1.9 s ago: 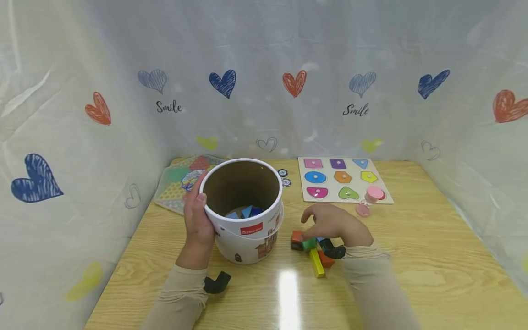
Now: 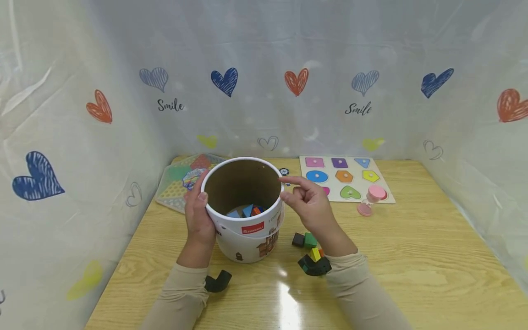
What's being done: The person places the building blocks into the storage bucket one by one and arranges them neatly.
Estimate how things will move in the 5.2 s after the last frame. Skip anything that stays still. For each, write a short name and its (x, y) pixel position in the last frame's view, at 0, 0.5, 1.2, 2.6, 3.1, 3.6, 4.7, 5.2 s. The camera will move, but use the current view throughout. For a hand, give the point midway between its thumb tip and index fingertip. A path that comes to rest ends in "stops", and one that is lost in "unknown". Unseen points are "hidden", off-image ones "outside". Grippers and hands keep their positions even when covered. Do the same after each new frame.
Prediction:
small green block: (309, 236) (306, 215) (303, 184) hidden hidden hidden hidden hidden
green cube block: (310, 242) (310, 242) (310, 242) (310, 242) (315, 248) (314, 247) (277, 190) (270, 204)
right hand: (281, 188) (305, 237) (292, 187) (295, 209) (307, 245) (313, 243) (278, 199) (277, 203)

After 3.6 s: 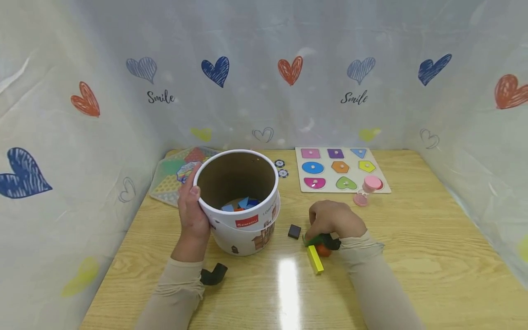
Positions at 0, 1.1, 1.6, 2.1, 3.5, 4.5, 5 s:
green cube block: (309, 239) (270, 184) (263, 199) hidden hidden hidden hidden
light green block: hidden (305, 239) (305, 239) (305, 239) (278, 182) hidden hidden
right hand: (309, 235) (271, 193) (271, 197) (296, 208) (279, 188) (294, 230) (291, 233)

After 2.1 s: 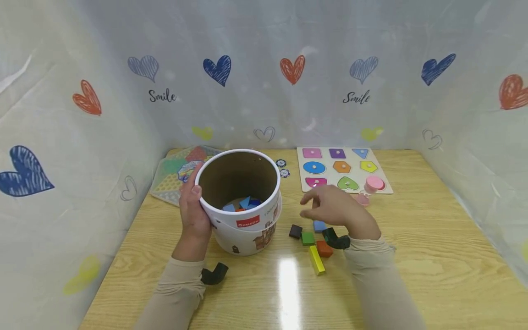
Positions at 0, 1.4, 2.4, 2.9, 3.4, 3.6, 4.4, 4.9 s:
light green block: (308, 238) (279, 183) hidden hidden hidden hidden hidden hidden
dark brown cube block: (295, 232) (295, 232) (293, 231) (289, 232) (292, 174) (277, 181) (276, 181) hidden
right hand: (298, 208) (281, 188) (296, 230) (292, 233) (290, 179) (278, 186) (276, 187) (295, 197)

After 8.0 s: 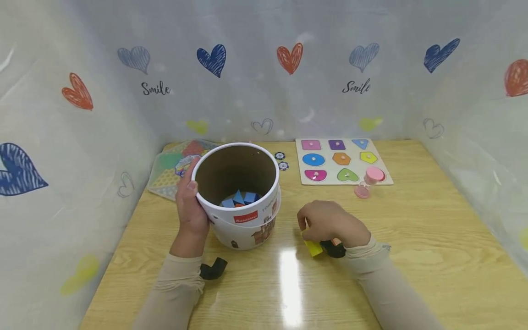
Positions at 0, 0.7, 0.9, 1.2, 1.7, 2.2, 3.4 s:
long yellow block: (313, 246) (264, 181) (261, 181) hidden hidden hidden hidden
orange wedge block: (336, 242) (336, 242) (336, 242) (336, 242) (336, 242) (332, 250) (269, 168)
right hand: (304, 231) (276, 180) (274, 180) (290, 182) (323, 227) (325, 246) (286, 170)

